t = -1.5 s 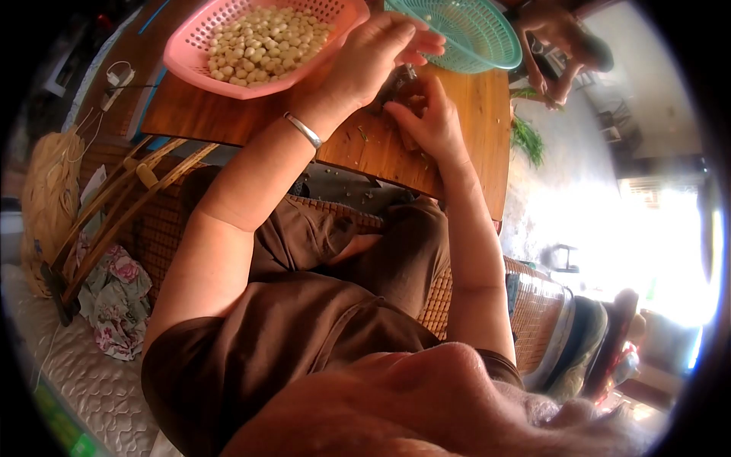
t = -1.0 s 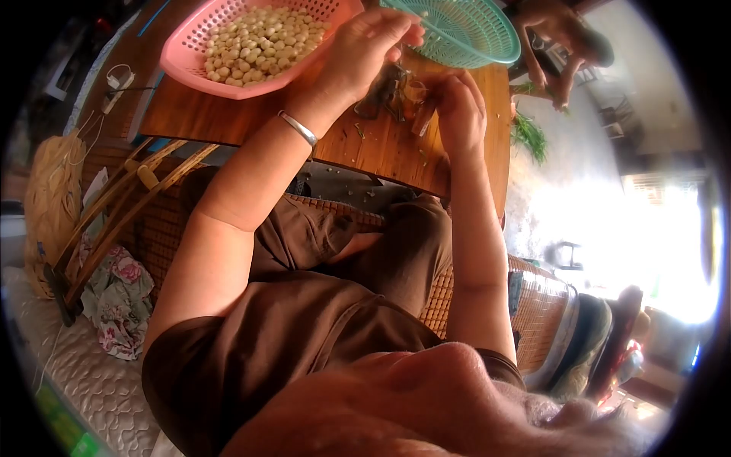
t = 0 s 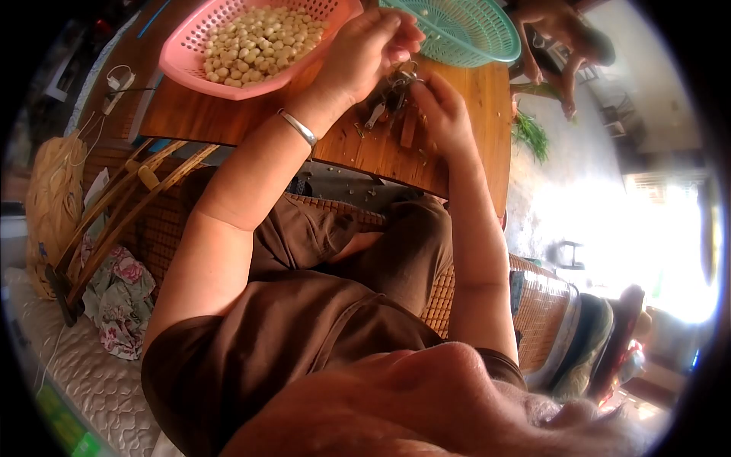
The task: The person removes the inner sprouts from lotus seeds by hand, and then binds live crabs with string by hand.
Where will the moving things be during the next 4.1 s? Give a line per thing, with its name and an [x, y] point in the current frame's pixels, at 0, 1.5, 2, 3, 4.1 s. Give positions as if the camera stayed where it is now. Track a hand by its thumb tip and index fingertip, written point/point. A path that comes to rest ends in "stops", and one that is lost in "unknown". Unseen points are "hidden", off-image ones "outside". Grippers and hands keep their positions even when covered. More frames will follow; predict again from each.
bunch of keys with small tools: [397, 94] [402, 86] [409, 88] [430, 78] [416, 92]
left hand: [396, 12]/[411, 26] [408, 25]/[410, 31] [396, 13]/[404, 26] [415, 56]/[421, 57] [415, 56]/[420, 58]
right hand: [414, 86]/[410, 83] [403, 93]/[419, 62] [417, 83]/[422, 62] [448, 79]/[441, 63] [435, 71]/[427, 58]

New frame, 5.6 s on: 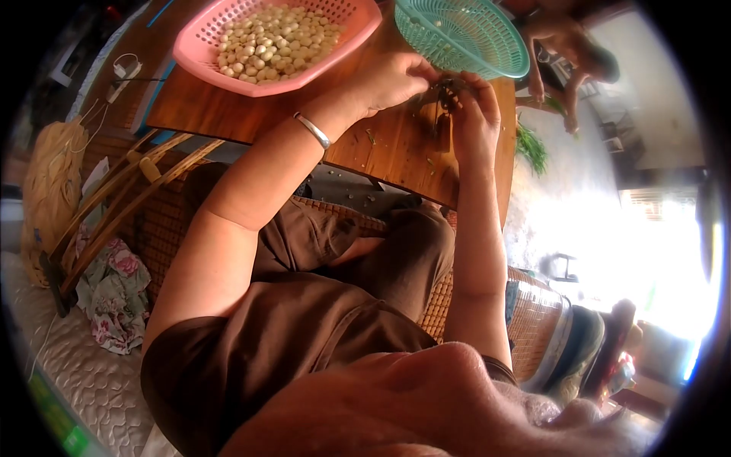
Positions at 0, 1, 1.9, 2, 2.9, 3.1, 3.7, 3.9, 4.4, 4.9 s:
bunch of keys with small tools: [444, 95] [443, 100] [435, 99] [435, 99] [435, 107] [434, 109] [422, 117] [425, 117] [426, 121] [426, 126]
left hand: [428, 85]/[434, 79] [425, 57]/[435, 59] [416, 54]/[428, 55] [412, 54]/[425, 55] [428, 47]/[428, 49] [434, 50]/[433, 50] [456, 82]/[454, 82] [454, 79]/[454, 79] [450, 75]/[447, 74] [450, 74]/[446, 76]
right hand: [464, 89]/[464, 75] [471, 90]/[471, 76] [473, 90]/[470, 75] [472, 90]/[469, 75] [457, 85]/[454, 81] [454, 88]/[454, 86] [437, 97]/[445, 94] stops

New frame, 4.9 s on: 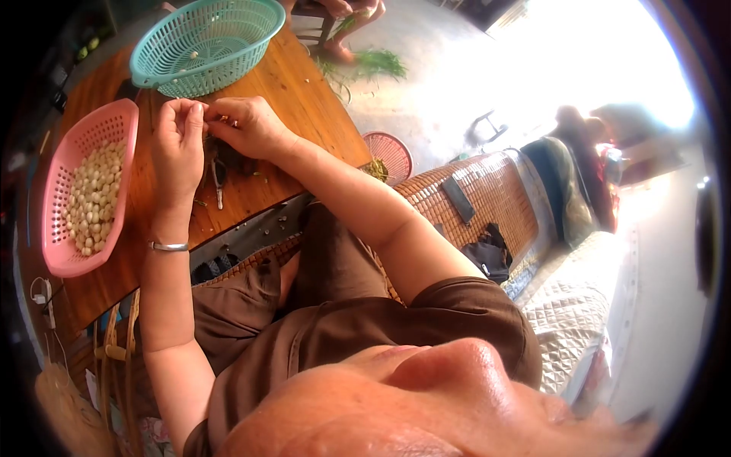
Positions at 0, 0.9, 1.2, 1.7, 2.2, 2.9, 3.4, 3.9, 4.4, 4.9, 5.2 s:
bunch of keys with small tools: [222, 158] [209, 171] hidden hidden hidden [182, 196] [179, 190] [193, 174] [180, 178] [186, 167] [185, 176]
left hand: [198, 105]/[199, 107] [192, 112]/[192, 114] [220, 119]/[201, 106] [207, 118]/[205, 113] [217, 128]/[203, 113] [210, 124]/[204, 123] [201, 120]/[201, 120] [202, 126]/[203, 119] [196, 127]/[195, 123] [203, 124]/[195, 110] [177, 183]/[169, 157]
right hand: [211, 129]/[212, 122] [207, 132]/[207, 120] [223, 103]/[214, 102] [218, 98]/[216, 99] [224, 91]/[222, 89] [207, 108]/[205, 104] [209, 109]/[208, 105] [223, 103]/[222, 96] [219, 100]/[216, 101] [225, 93]/[218, 95] [219, 103]/[208, 96]

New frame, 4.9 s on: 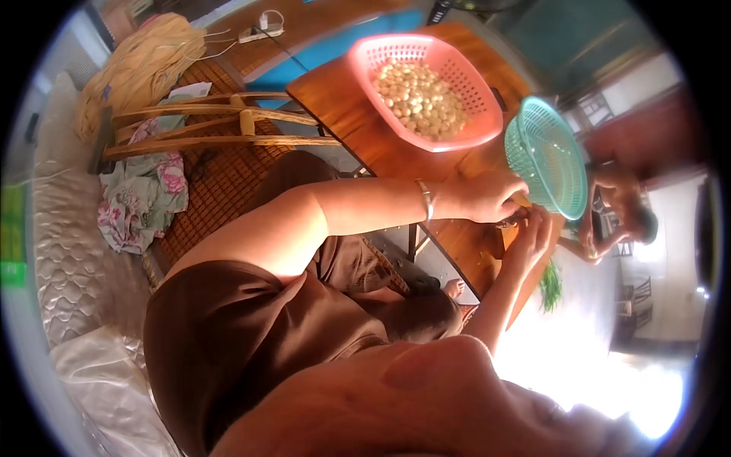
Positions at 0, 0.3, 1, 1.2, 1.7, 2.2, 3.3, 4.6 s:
bunch of keys with small tools: [513, 221] [507, 221] [493, 224] stops
pale lotus seed: hidden hidden hidden [471, 106] [494, 182] stops
thin toothpick: hidden hidden [520, 193] [516, 194] [506, 202] [498, 198] stops
left hand: [517, 206]/[523, 194] [517, 228]/[532, 219] [436, 98]/[434, 92] [466, 105]/[465, 102] [492, 174]/[499, 183] [492, 178]/[500, 186] [495, 187]/[491, 191] [496, 182]/[499, 190]
right hand: [537, 212]/[533, 205] [530, 210]/[530, 197] [517, 210]/[518, 202] [513, 210]/[515, 202] [508, 212]/[509, 205] [501, 210]/[502, 202] stops

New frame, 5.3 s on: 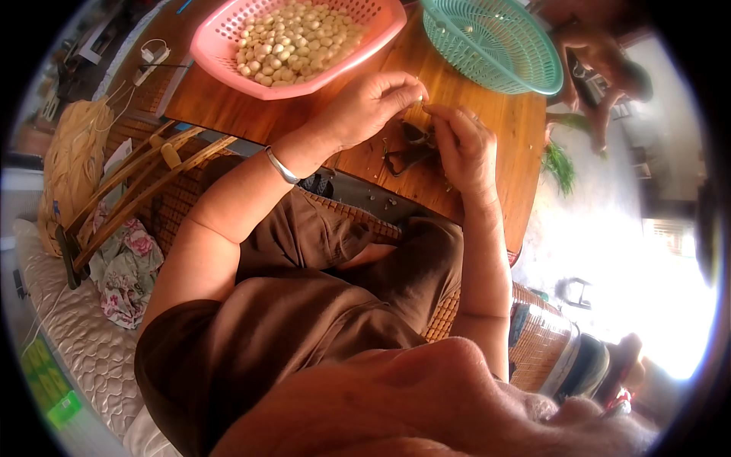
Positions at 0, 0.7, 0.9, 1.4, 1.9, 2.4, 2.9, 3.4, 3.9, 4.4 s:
left hand: [421, 92]/[425, 101] [433, 112]/[439, 101] [430, 104]/[436, 96] [431, 107]/[437, 98] [421, 88]/[425, 96] [412, 77]/[412, 83] [417, 98]/[422, 88] [422, 102]/[430, 87] [413, 85]/[428, 84] [412, 81]/[426, 80]

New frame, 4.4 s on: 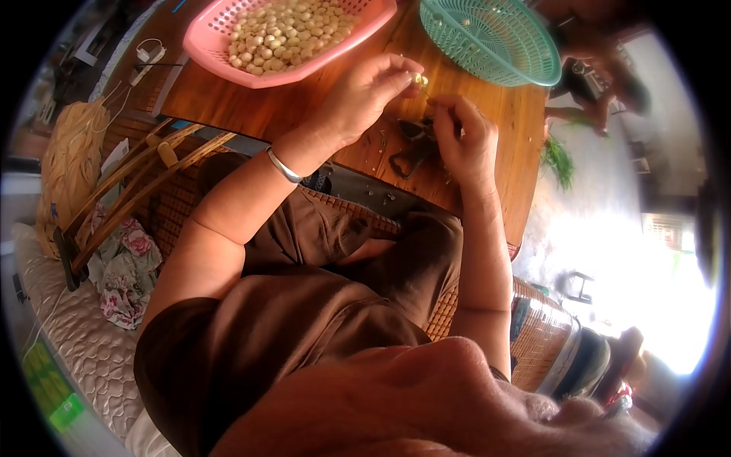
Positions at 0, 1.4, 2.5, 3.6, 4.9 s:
bunch of keys with small tools: [415, 146] [415, 146] [415, 146] [464, 122] [468, 106]
pale lotus seed: [419, 80] [427, 95] hidden hidden hidden
left hand: [409, 73]/[423, 72] [419, 94]/[432, 89] [411, 77]/[420, 73] [452, 116]/[459, 103] [443, 57]/[458, 67]
right hand: [441, 109]/[438, 104] [438, 109]/[436, 106] [476, 96]/[469, 82] [508, 98]/[501, 95] [495, 98]/[481, 87]

